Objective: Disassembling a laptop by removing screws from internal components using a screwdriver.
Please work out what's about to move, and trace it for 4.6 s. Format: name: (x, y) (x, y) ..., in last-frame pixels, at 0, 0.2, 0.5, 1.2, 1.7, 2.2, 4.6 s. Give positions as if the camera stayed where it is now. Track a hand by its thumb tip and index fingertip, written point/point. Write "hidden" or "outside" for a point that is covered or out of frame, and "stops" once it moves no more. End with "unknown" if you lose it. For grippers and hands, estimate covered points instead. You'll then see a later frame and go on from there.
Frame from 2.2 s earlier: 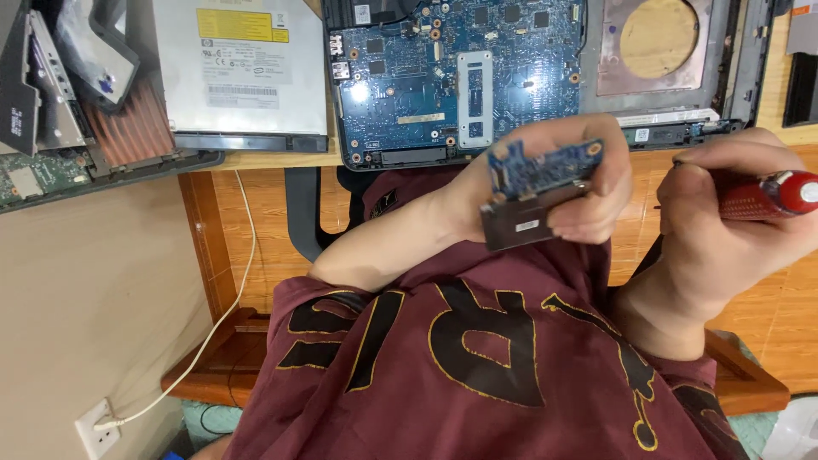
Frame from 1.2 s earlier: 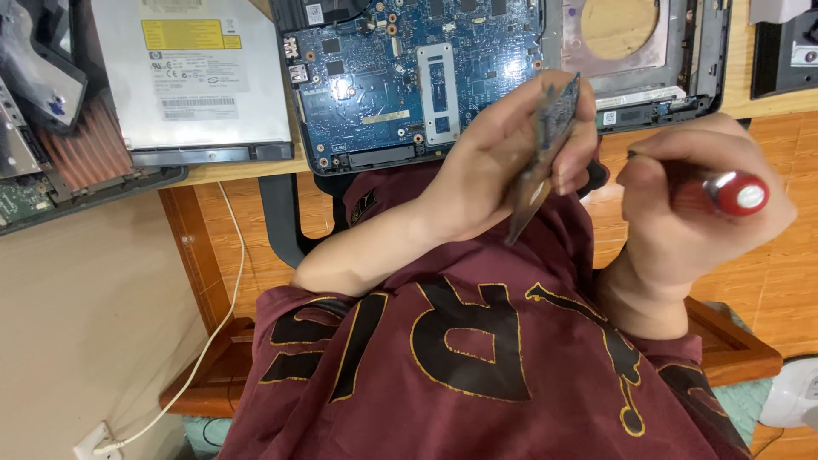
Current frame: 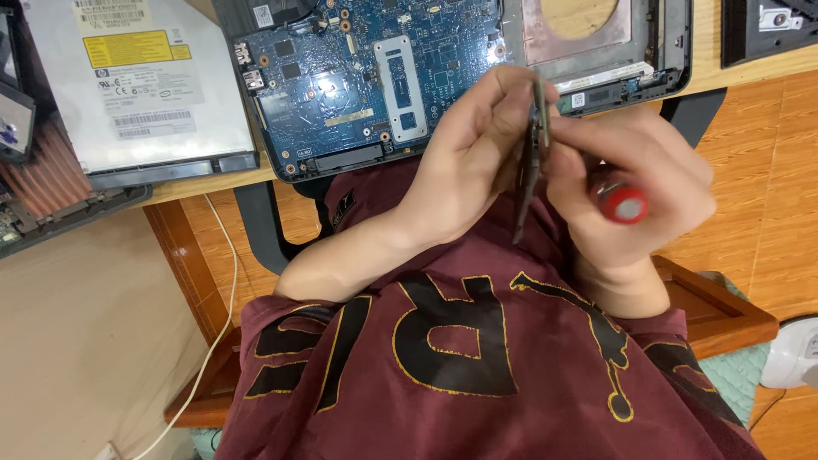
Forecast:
small blue circuit board with metal card cage: (533, 151) (536, 144) (536, 147) (542, 155) (541, 161) (541, 160) (518, 111)
red-handled screwdriver: (616, 197) (635, 174) (644, 178) (640, 179) (656, 180) (638, 193) hidden
left hand: (518, 95)/(549, 101) (512, 89)/(528, 104) (512, 89)/(531, 105) (527, 99)/(547, 120) (534, 108)/(551, 125) (533, 105)/(552, 125) (518, 63)/(527, 79)
right hand: (557, 142)/(566, 130) (553, 132)/(571, 123) (556, 135)/(576, 127) (559, 141)/(589, 134) (563, 149)/(593, 142) (563, 140)/(589, 136) outside

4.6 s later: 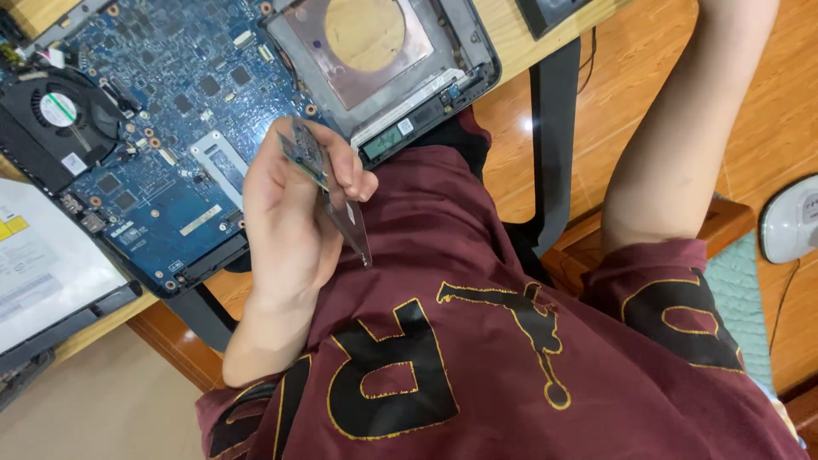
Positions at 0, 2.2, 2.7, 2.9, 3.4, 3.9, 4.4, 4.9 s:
small blue circuit board with metal card cage: (329, 188) (357, 206) (386, 188) (384, 187) (369, 199) stops
red-handled screwdriver: hidden hidden hidden hidden (544, 105) (454, 139) (458, 131) (452, 133)
left hand: (302, 150)/(328, 153) (330, 167)/(358, 138) (343, 174)/(352, 132) (343, 178)/(347, 143) (350, 195)/(362, 168) (352, 198)/(359, 179) (352, 193)/(357, 181) (352, 195)/(352, 184)

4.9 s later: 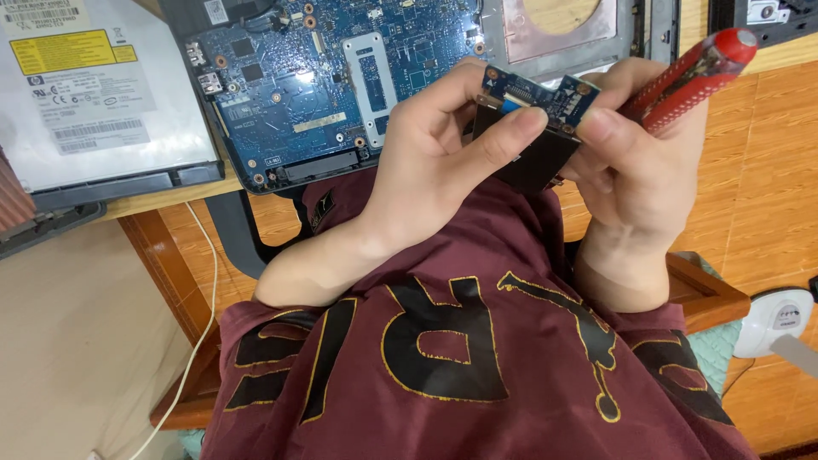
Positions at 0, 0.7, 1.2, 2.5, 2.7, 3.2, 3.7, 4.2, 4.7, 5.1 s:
small blue circuit board with metal card cage: (537, 135) (543, 154) (546, 157) (548, 145) stops
red-handled screwdriver: (670, 97) (643, 90) (652, 94) (664, 98) (666, 97) (667, 116) (668, 117) (667, 123) (665, 144) (669, 145)
left hand: (531, 129)/(524, 118) (538, 146)/(530, 146) (540, 150)/(538, 144) (523, 107)/(532, 111) (521, 105)/(528, 112) (513, 103)/(524, 107) (517, 102)/(526, 110) (517, 106)/(530, 114) (518, 109)/(530, 113) (518, 112)/(530, 114)
right hand: (601, 119)/(603, 112) (601, 139)/(585, 145) (605, 146)/(590, 149) (596, 120)/(597, 118) (589, 121)/(595, 123) (588, 126)/(598, 131) (578, 129)/(594, 117) (574, 131)/(596, 112) (570, 130)/(595, 116) (571, 132)/(598, 122)

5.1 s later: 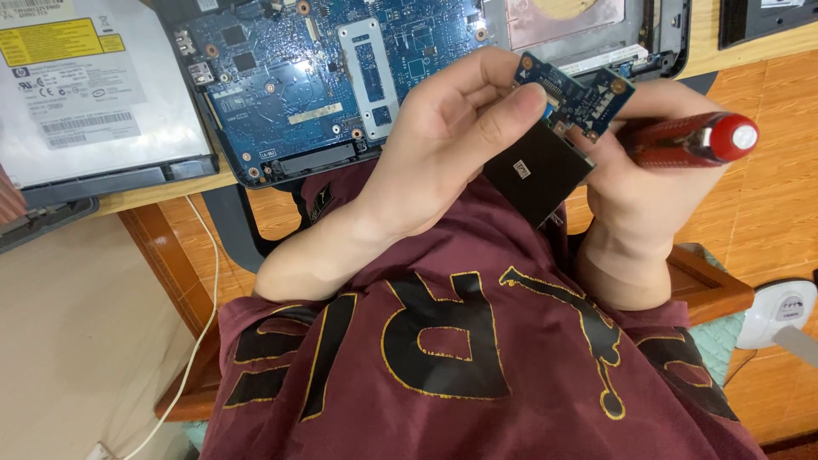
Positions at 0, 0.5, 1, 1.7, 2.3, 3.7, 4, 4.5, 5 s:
small blue circuit board with metal card cage: (550, 143) (556, 160) (556, 167) (557, 110) (592, 136) (557, 55) stops
red-handled screwdriver: (680, 142) (661, 178) (647, 186) (739, 112) (743, 130) (647, 109) (648, 96) (667, 95) (664, 93)
left hand: (526, 107)/(538, 108) (540, 120)/(559, 127) (542, 126)/(561, 141) (521, 95)/(542, 78) (535, 150)/(562, 116) (506, 88)/(507, 33) (509, 90)/(504, 27) (513, 96)/(518, 45) (511, 95)/(514, 39)
right hand: (579, 128)/(607, 117) (578, 153)/(616, 120) (571, 161)/(613, 124) (691, 81)/(694, 77) (690, 93)/(691, 93) (565, 124)/(588, 91) (567, 122)/(572, 94) (575, 119)/(580, 84) (571, 126)/(573, 87)

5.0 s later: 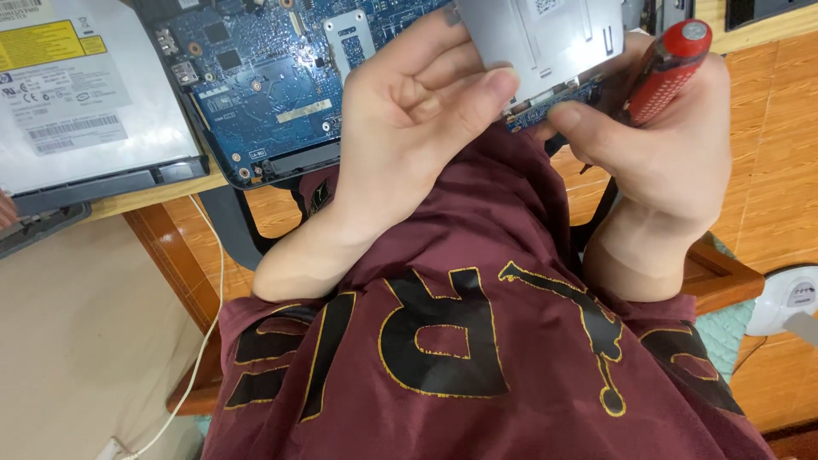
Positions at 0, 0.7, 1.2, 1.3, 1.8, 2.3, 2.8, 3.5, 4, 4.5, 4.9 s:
small blue circuit board with metal card cage: (546, 43) (572, 58) (558, 50) (556, 46) (548, 43) (548, 44) (542, 40) (534, 34) stops
red-handled screwdriver: (658, 80) (675, 125) (651, 100) (649, 98) (638, 80) (650, 70) (656, 79) (643, 65) (634, 67) (639, 70) (637, 60)
left hand: (498, 88)/(500, 29) (503, 119)/(508, 67) (505, 93)/(508, 41) (503, 87)/(506, 37) (496, 77)/(488, 8) (497, 84)/outside (492, 78)/outside (489, 74)/outside (485, 71)/outside (485, 71)/outside (489, 70)/outside
right hand: (563, 118)/(564, 78) (563, 132)/(593, 110) (545, 124)/(566, 97) (546, 117)/(573, 100) (540, 102)/(562, 85) (536, 101)/(559, 53) (543, 103)/(575, 97) (531, 93)/(559, 69) (529, 87)/(559, 95) (530, 98)/(558, 87) (535, 85)/(567, 86)

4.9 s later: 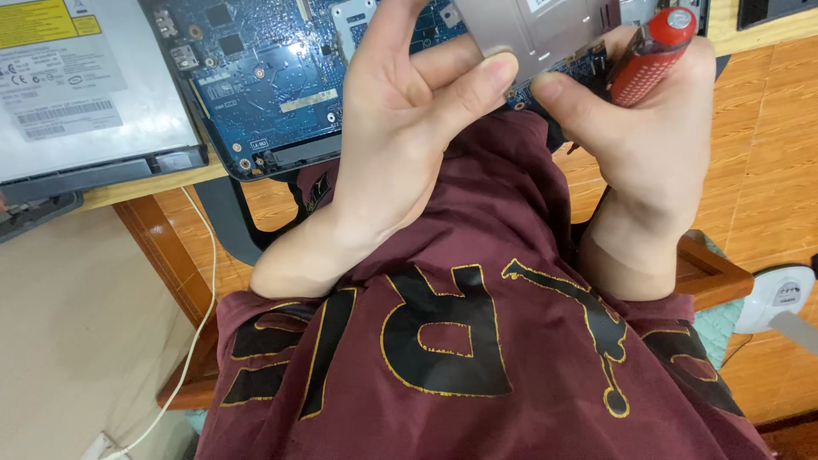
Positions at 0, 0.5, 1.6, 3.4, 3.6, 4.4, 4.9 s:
small blue circuit board with metal card cage: (542, 33) (539, 24) (544, 22) (543, 1) outside (569, 3) (561, 10)
red-handled screwdriver: (645, 64) (649, 67) (652, 56) hidden hidden outside outside
left hand: (501, 71)/outside (507, 73)/outside (502, 64)/outside (512, 50)/outside (514, 45)/outside (526, 47)/outside (510, 51)/(533, 19)

